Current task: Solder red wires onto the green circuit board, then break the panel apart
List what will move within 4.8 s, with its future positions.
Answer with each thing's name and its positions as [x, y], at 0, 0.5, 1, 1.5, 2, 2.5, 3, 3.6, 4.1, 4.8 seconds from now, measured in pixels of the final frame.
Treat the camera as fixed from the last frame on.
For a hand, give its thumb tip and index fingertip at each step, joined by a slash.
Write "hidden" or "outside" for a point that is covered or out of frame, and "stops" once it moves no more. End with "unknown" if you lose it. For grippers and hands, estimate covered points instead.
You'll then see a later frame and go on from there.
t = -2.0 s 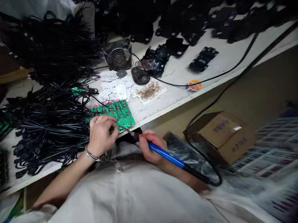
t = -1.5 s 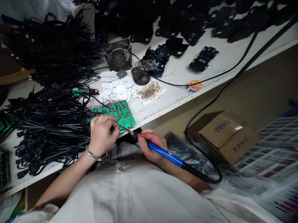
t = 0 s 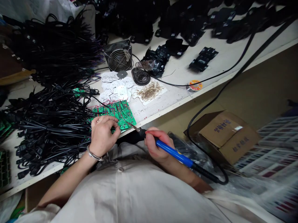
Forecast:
blue-handled soldering iron: [165, 148] [166, 149] [162, 154] [160, 155] [161, 156] [163, 156] [164, 155] [166, 151] [171, 133] [178, 133]
black cable with thin wire ends: hidden hidden hidden hidden hidden hidden hidden hidden [71, 79] [59, 66]
left hand: [117, 126]/[117, 130] [118, 125]/[119, 128] [119, 128]/[119, 132] [119, 128]/[119, 131] [119, 128]/[119, 132] [118, 128]/[119, 131] [118, 128]/[119, 131] [119, 128]/[119, 130] [84, 84]/[84, 88] [79, 62]/[84, 59]
right hand: [146, 134]/[145, 135] [147, 135]/[146, 136] [143, 140]/[143, 140] [142, 141]/[141, 141] [143, 141]/[143, 141] [146, 141]/[146, 141] [147, 141]/[147, 140] [149, 139]/[149, 137] [156, 122]/[158, 121] [162, 119]/[162, 116]

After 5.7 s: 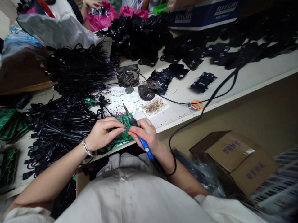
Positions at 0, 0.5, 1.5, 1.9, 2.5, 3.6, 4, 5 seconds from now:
blue-handled soldering iron: [143, 142] [168, 156] [155, 151] [154, 151] [151, 154] [161, 150] [162, 148] [156, 139]
black cable with thin wire ends: [95, 134] [100, 131] [99, 131] [99, 132] [99, 133] [99, 131] [98, 131] [97, 128]
left hand: [124, 129]/[126, 131] [123, 127]/[122, 131] [121, 128]/[121, 132] [121, 128]/[121, 132] [122, 129]/[121, 133] [121, 129]/[121, 133] [121, 129]/[121, 133] [120, 126]/[120, 130]
right hand: [128, 131]/[128, 131] [152, 142]/[151, 138] [140, 139]/[138, 139] [140, 138]/[138, 139] [137, 140]/[135, 139] [145, 137]/[143, 137] [146, 136]/[143, 135] [141, 129]/[138, 133]

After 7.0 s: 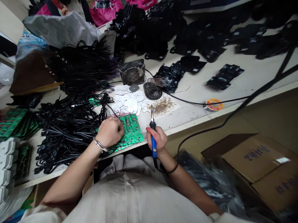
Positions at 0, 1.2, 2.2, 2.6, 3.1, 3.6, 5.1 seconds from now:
blue-handled soldering iron: [154, 141] [153, 144] [153, 143] [157, 139] [159, 141] [155, 150] [186, 180]
black cable with thin wire ends: hidden hidden [60, 83] [86, 131] [111, 132] [107, 140] [109, 143]
left hand: [122, 129]/[121, 133] [96, 99]/[96, 102] [59, 89]/[66, 80] [99, 134]/[109, 127] [138, 127]/[140, 127] [137, 139]/[141, 139] [133, 141]/[133, 144]
right hand: [149, 131]/[145, 129] [145, 132]/[145, 131] [147, 130]/[145, 130] [152, 130]/[150, 128] [150, 130]/[148, 127] [141, 138]/[141, 138] [164, 158]/[160, 159]

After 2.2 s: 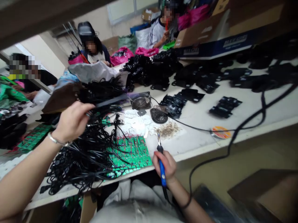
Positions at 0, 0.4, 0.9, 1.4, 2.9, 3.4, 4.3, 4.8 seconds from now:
blue-handled soldering iron: [162, 168] [166, 164] [167, 165] [164, 175] [199, 214] [197, 211] [195, 205] [192, 200]
black cable with thin wire ends: [91, 109] [100, 148] [121, 151] [119, 159] [118, 162] [118, 162] stops
left hand: [90, 113]/[95, 107] [111, 152]/[120, 146] [146, 149]/[148, 149] [146, 161]/[150, 161] [142, 163]/[142, 166] [141, 162]/[142, 166] [141, 161]/[141, 165] [141, 160]/[141, 164]
right hand: [155, 153]/[153, 152] [160, 154]/[158, 151] [158, 153]/[156, 150] [150, 160]/[150, 160] [174, 185]/[169, 186] [172, 183]/[167, 185] [172, 180]/[167, 182] [169, 177]/[165, 180]

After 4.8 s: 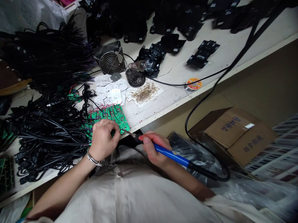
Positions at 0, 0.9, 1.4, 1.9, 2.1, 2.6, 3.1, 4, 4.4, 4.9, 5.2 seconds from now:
blue-handled soldering iron: [162, 151] [167, 151] [170, 152] [166, 154] [164, 156] [166, 159] [171, 157] [173, 153] [166, 146] [173, 152] [172, 149]
left hand: [118, 129]/[119, 133] [118, 129]/[119, 132] [118, 129]/[119, 132] [119, 131]/[119, 135] [119, 132]/[119, 135] [122, 132]/[121, 136] [121, 132]/[121, 136] [121, 133]/[122, 135] [65, 118]/[69, 116] [79, 75]/[81, 76] [44, 51]/[44, 46]
right hand: [143, 138]/[139, 141] [148, 136]/[143, 139] [150, 137]/[145, 140] [146, 140]/[142, 143] [146, 141]/[142, 144] [147, 143]/[142, 144] [151, 140]/[146, 141] [156, 138]/[148, 138] [152, 134]/[147, 133] [160, 138]/[155, 137] unknown

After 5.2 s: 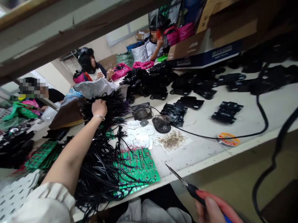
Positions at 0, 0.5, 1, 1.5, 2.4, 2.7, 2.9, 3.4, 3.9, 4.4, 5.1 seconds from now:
blue-handled soldering iron: outside [216, 217] [239, 216] [232, 221] [217, 205] [214, 202] [215, 203] [218, 205] [218, 206] [216, 206] [199, 205]
black cable with thin wire ends: hidden [99, 97] [103, 150] [125, 167] [124, 162] [125, 160] [125, 160] [126, 160] [126, 161] [125, 162] [124, 164]
left hand: [105, 106]/[105, 103] [106, 103]/[107, 100] [111, 152]/[113, 147] [154, 177]/[151, 177] [147, 163]/[144, 166] [148, 164]/[146, 166] [149, 165]/[146, 167] [148, 163]/[146, 166] [148, 168]/[146, 170] [146, 165]/[143, 169] [145, 165]/[144, 169]

